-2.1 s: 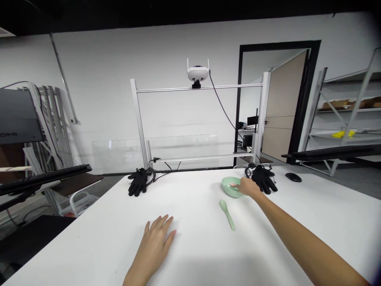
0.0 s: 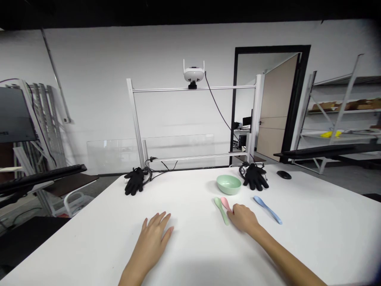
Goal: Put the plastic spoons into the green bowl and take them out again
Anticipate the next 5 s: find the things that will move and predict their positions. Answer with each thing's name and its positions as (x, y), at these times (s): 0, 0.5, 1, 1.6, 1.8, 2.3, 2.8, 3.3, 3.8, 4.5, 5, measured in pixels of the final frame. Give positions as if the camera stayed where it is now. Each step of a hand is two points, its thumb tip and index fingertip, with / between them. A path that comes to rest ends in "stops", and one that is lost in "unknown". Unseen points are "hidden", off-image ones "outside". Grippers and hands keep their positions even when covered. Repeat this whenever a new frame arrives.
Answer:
green plastic spoon: (221, 211) (221, 211) (221, 211) (221, 211) (221, 211) (220, 207) (223, 205) (242, 206) (245, 209) stops
right hand: (232, 212)/(235, 217) (226, 198)/(238, 221) (226, 198)/(235, 219) (226, 200)/(233, 214) (225, 203)/(230, 210) (222, 211)/(223, 208) (228, 207)/(229, 210) (247, 209)/(248, 214) (249, 211)/(251, 215) stops

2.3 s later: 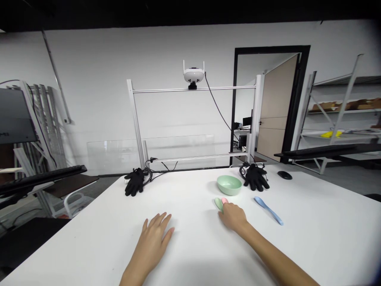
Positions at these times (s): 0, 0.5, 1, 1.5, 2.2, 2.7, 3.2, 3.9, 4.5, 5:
green plastic spoon: (221, 208) (224, 206) (243, 206) (246, 209) stops
right hand: (223, 212)/(224, 209) (229, 208)/(230, 211) (248, 210)/(249, 215) (250, 211)/(252, 216) (249, 212)/(252, 217) (249, 212)/(253, 217) (250, 208)/(254, 214) (241, 206)/(242, 196) (242, 209)/(242, 201) (240, 205)/(240, 202)

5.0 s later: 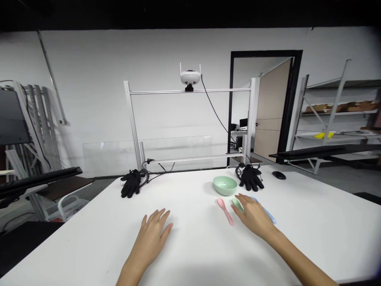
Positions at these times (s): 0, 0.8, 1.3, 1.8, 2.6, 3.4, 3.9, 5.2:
pink plastic spoon: (226, 211) (225, 209) (228, 184) (226, 186) (230, 189) stops
right hand: (235, 205)/(235, 202) (232, 214)/(231, 217) (232, 187)/(235, 191) (226, 186)/(232, 186) (231, 186)/(236, 188) (238, 211)/(240, 202) (238, 212)/(239, 203) (237, 204)/(237, 198)

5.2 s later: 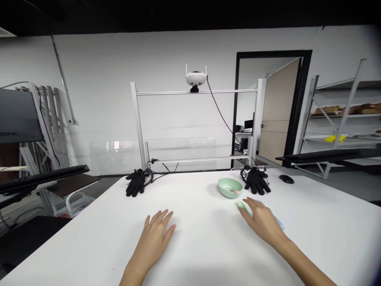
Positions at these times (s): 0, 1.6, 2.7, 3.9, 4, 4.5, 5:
pink plastic spoon: (235, 191) (230, 188) (251, 209) (239, 214) stops
right hand: (242, 208)/(242, 202) (231, 184)/(238, 189) (255, 213)/(261, 225) (244, 218)/(248, 227) (244, 218)/(248, 227) (245, 216)/(250, 225) (251, 214)/(253, 218)

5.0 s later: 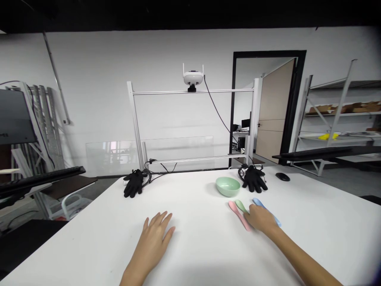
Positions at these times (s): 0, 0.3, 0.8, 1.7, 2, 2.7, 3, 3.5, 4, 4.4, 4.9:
green plastic spoon: (244, 209) (245, 208) (220, 207) (213, 213) (213, 214) (214, 217) stops
right hand: (249, 212)/(251, 216) (249, 210)/(251, 214) (223, 210)/(226, 214) (215, 217)/(218, 218) (214, 216)/(218, 219) (239, 213)/(239, 205) (244, 218)/(246, 208) (246, 216)/(247, 207) (246, 216)/(246, 208) (245, 216)/(245, 209) (238, 211)/(245, 219)

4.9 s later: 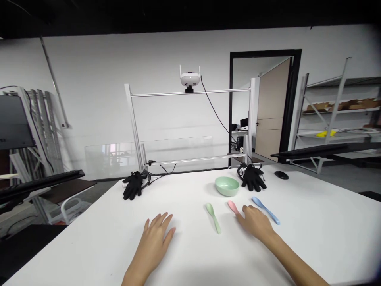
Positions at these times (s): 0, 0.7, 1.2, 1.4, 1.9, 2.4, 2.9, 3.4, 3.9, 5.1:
pink plastic spoon: (236, 211) (236, 195) (230, 187) stops
right hand: (238, 211)/(245, 218) (240, 198)/(243, 206) (229, 183)/(237, 186) (229, 186)/(237, 186) (229, 187)/(236, 187) (235, 195)/(236, 189) (240, 223)/(241, 211) (240, 223)/(241, 211) (240, 223)/(241, 212) (231, 188)/(235, 187)

